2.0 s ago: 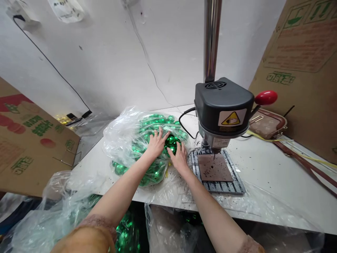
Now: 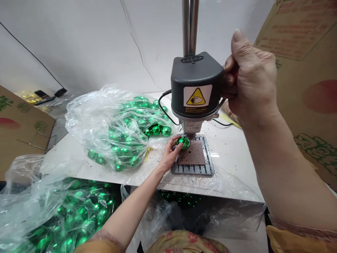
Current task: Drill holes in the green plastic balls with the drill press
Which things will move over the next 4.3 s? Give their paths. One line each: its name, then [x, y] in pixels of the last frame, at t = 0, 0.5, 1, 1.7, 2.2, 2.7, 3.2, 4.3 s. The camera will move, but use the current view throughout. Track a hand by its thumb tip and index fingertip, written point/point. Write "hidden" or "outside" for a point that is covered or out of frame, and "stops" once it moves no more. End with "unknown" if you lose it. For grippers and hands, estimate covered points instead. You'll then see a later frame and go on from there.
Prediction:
drill press lever with red knob: [235, 73] [236, 75] [236, 78] [232, 124] [231, 129] [229, 132] [231, 114] [229, 113]
shiny green plastic ball: [184, 143] [188, 146] [190, 148] [190, 149] [190, 149] [190, 149] [189, 148] hidden
left hand: [182, 142]/[181, 136] [189, 147]/[186, 140] [193, 154]/[189, 143] [193, 154]/[189, 143] [193, 154]/[189, 143] [193, 154]/[189, 143] [192, 153]/[186, 143] [173, 131]/[172, 127]
right hand: [231, 24]/[230, 70] [232, 34]/[231, 69] [227, 41]/[236, 75] [236, 109]/[244, 138] [226, 124]/[248, 145] [221, 136]/[244, 152] [233, 94]/[243, 127] [241, 86]/[240, 121]

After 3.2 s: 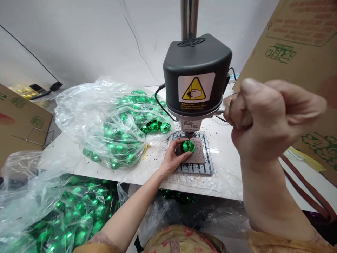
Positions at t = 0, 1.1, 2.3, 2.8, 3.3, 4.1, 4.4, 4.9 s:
drill press lever with red knob: [236, 112] [234, 111] [241, 112] [242, 111] [243, 100] [235, 126] [234, 126] [232, 132]
shiny green plastic ball: [164, 127] [169, 127] [188, 143] [189, 144] [190, 147] stops
left hand: [190, 152]/[185, 141] [172, 127]/[170, 124] [190, 149]/[185, 134] [191, 149]/[186, 139] [193, 154]/[187, 140] stops
right hand: [243, 87]/[253, 128] [255, 75]/[250, 121] [251, 85]/[257, 123] [249, 81]/[251, 122] [247, 54]/[254, 103] [239, 118]/[250, 147] [234, 124]/[252, 150] [226, 135]/[255, 156]

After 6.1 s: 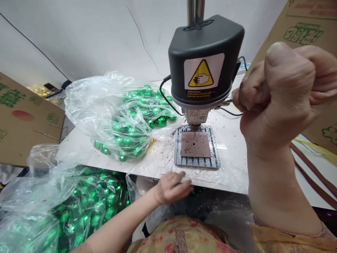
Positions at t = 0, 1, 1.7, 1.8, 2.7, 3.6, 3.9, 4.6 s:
drill press lever with red knob: [244, 97] [253, 98] [257, 96] [257, 96] [248, 112] [242, 122] [243, 117] [247, 101]
shiny green plastic ball: [162, 122] [187, 136] [200, 139] [200, 139] [200, 139] [199, 140] [199, 141] hidden
left hand: [189, 187]/[191, 180] [183, 136]/[179, 129] [196, 145]/[191, 133] [197, 145]/[192, 134] [200, 146]/[193, 135] [200, 146]/[193, 135] [200, 145]/[193, 133] [188, 186]/[190, 178]
right hand: [272, 48]/[265, 101] [265, 59]/[268, 106] [267, 55]/[283, 106] [268, 53]/[283, 105] [251, 104]/[258, 135] [232, 127]/[251, 146] unknown

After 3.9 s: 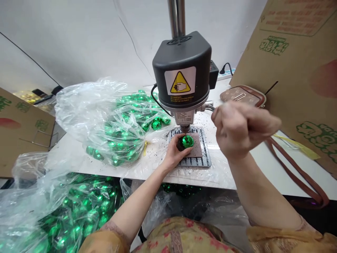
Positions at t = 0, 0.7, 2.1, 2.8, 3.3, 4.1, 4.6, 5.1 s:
drill press lever with red knob: [221, 118] [219, 105] [225, 105] [225, 105] [222, 114] [222, 121] [222, 114] [220, 103]
shiny green plastic ball: [157, 124] [157, 124] [185, 137] [188, 141] [188, 141] [188, 141] [187, 141] [188, 201]
left hand: [192, 146]/[185, 135] [182, 187]/[183, 179] [185, 141]/[181, 130] [191, 146]/[184, 137] [191, 146]/[184, 137] [191, 146]/[184, 137] [191, 145]/[184, 136] [190, 214]/[200, 213]

